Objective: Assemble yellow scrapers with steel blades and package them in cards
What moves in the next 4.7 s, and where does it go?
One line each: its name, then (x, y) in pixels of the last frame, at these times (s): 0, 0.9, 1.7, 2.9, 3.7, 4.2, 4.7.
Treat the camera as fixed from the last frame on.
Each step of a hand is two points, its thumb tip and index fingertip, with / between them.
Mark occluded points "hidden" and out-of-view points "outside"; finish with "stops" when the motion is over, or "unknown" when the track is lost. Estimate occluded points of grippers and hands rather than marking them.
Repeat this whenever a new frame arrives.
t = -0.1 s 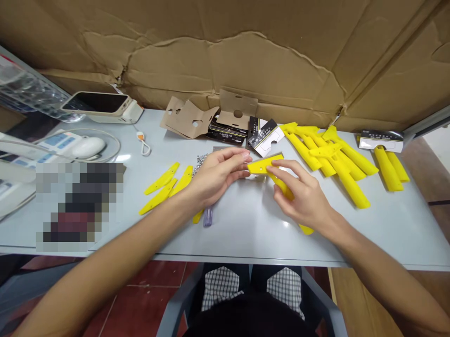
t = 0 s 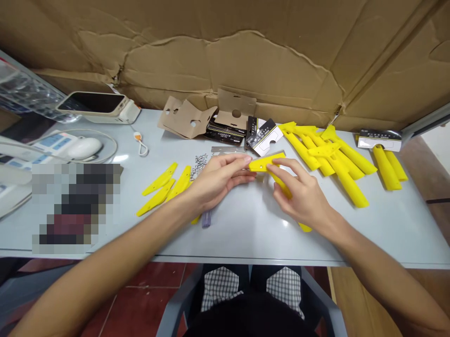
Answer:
yellow scraper: (279, 183) (277, 183) (302, 171) (295, 182) stops
left hand: (255, 156)/(255, 159) (253, 165)/(253, 164) (254, 162)/(255, 159) (276, 181)/(275, 177) (276, 173)/(268, 169) (275, 171)/(266, 169) (269, 170)/(267, 167)
right hand: (279, 186)/(265, 169) (274, 186)/(262, 170) (302, 180)/(287, 167) (297, 191)/(284, 185) (299, 190)/(283, 185) (296, 191)/(273, 179) (298, 191)/(276, 177)

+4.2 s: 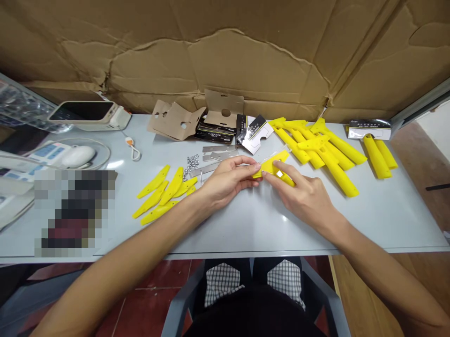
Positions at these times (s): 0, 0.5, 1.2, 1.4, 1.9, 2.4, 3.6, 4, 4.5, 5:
yellow scraper: (284, 176) (285, 176) (293, 195) (287, 198) (283, 200) (287, 194) (288, 199) (288, 200) (288, 200) (286, 204)
purple screwdriver handle: (199, 216) (199, 216) (199, 216) (199, 216) (199, 216) (199, 216) (221, 201) (221, 200) (221, 200) (213, 192)
screwdriver shaft with red collar: (201, 178) (201, 178) (201, 178) (201, 178) (201, 178) (201, 178) (243, 186) (242, 185) (243, 185) (237, 182)
left hand: (263, 166)/(255, 165) (257, 166)/(255, 163) (264, 171)/(266, 161) (261, 167)/(263, 162) (262, 165)/(257, 160) (195, 199)/(190, 195) (215, 205)/(225, 196) (213, 206)/(224, 198) (214, 207)/(225, 199) (205, 200)/(216, 189)
right hand: (287, 185)/(263, 174) (289, 184)/(266, 173) (280, 182)/(269, 154) (274, 187)/(261, 163) (270, 189)/(260, 170) (276, 184)/(267, 164) (274, 187)/(264, 168) (274, 189)/(264, 169) (274, 189)/(263, 170) (268, 192)/(260, 174)

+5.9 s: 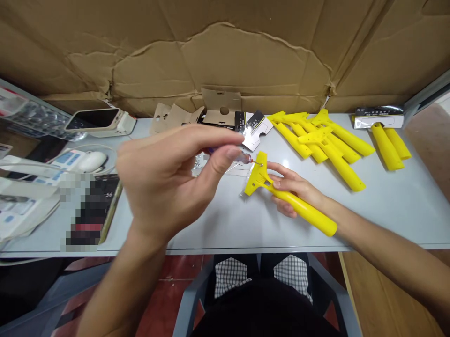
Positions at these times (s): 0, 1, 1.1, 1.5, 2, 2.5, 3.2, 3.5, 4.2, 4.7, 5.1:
purple screwdriver handle: (226, 153) (224, 136) (220, 141) (219, 140) (221, 141) (215, 138) (211, 137) (212, 138) (213, 142) (220, 148) (223, 139)
screwdriver shaft with red collar: (250, 161) (246, 151) (243, 153) (242, 152) (244, 153) (241, 150) (239, 150) (240, 150) (243, 154) (244, 154) (246, 151)
left hand: (240, 148)/(245, 137) (229, 137)/(225, 116) (227, 138)/(221, 118) (226, 156)/(213, 121) (228, 146)/(220, 122) (253, 152)/(215, 127) (249, 152)/(208, 123) (249, 152)/(209, 125) (248, 151)/(211, 124) (244, 155)/(225, 125) (220, 142)/(216, 115)

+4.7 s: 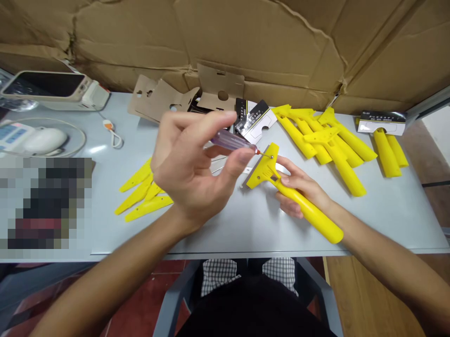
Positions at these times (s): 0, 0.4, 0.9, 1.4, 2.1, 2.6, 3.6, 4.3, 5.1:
purple screwdriver handle: (231, 141) (236, 130) (238, 134) (241, 140) (237, 130) (236, 136) (235, 157) (232, 131) (243, 139)
screwdriver shaft with red collar: (258, 152) (259, 148) (262, 149) (264, 152) (262, 149) (260, 150) hidden (264, 149) (267, 149)
left hand: (259, 154)/(239, 112) (228, 134)/(231, 95) (235, 142)/(241, 109) (247, 154)/(240, 119) (230, 142)/(232, 104) (228, 141)/(235, 98) unknown

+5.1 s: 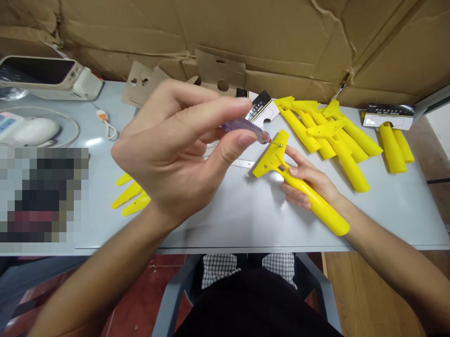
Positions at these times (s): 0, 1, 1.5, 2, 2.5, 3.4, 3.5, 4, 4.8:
purple screwdriver handle: (244, 128) (244, 124) (246, 127) (241, 114) (243, 125) (217, 102) (226, 109) (229, 160) (234, 165)
screwdriver shaft with red collar: (270, 140) (268, 139) (270, 139) (268, 135) (267, 137) (272, 142) (279, 163) (236, 207) (265, 206)
left hand: (252, 139)/(221, 115) (237, 136)/(216, 105) (230, 141)/(215, 105) (235, 111)/(231, 86) (231, 111)/(230, 98) (208, 82)/(197, 74) (221, 91)/(210, 86) (231, 160)/(242, 158) (259, 210)/(261, 206)
right hand: (287, 171)/(275, 145) (287, 171)/(278, 153) (289, 170)/(281, 154) (288, 170)/(280, 153) (289, 170)/(283, 152) (290, 171)/(285, 150) (289, 170)/(283, 150) (288, 166)/(284, 147) (282, 179)/(272, 163)

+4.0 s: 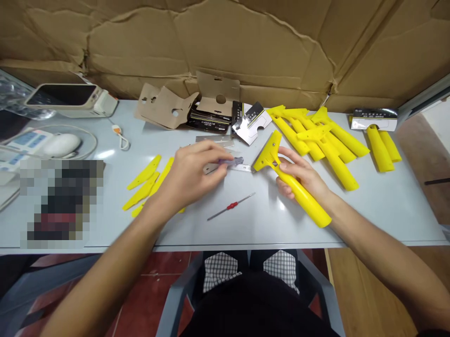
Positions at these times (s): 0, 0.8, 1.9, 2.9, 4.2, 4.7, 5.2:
yellow scraper: (290, 182) (281, 181) (252, 174) (177, 228) (146, 233) (148, 234) (155, 233)
purple screwdriver handle: (226, 164) (126, 129) stops
screwdriver shaft with red collar: (232, 206) (259, 206) hidden hidden (180, 217) stops
left hand: (227, 163)/(237, 162) (254, 209)/(257, 206) (248, 162)/(253, 168) (187, 199)/(192, 195) (126, 208)/(140, 210) (135, 207)/(147, 208) (149, 206)/(158, 205)
right hand: (278, 167)/(275, 151) (273, 179)/(262, 164) (254, 187)/(243, 169) (265, 152)/(262, 151) (130, 132)/(133, 131) (185, 144)/(183, 149) (194, 149)/(198, 154)

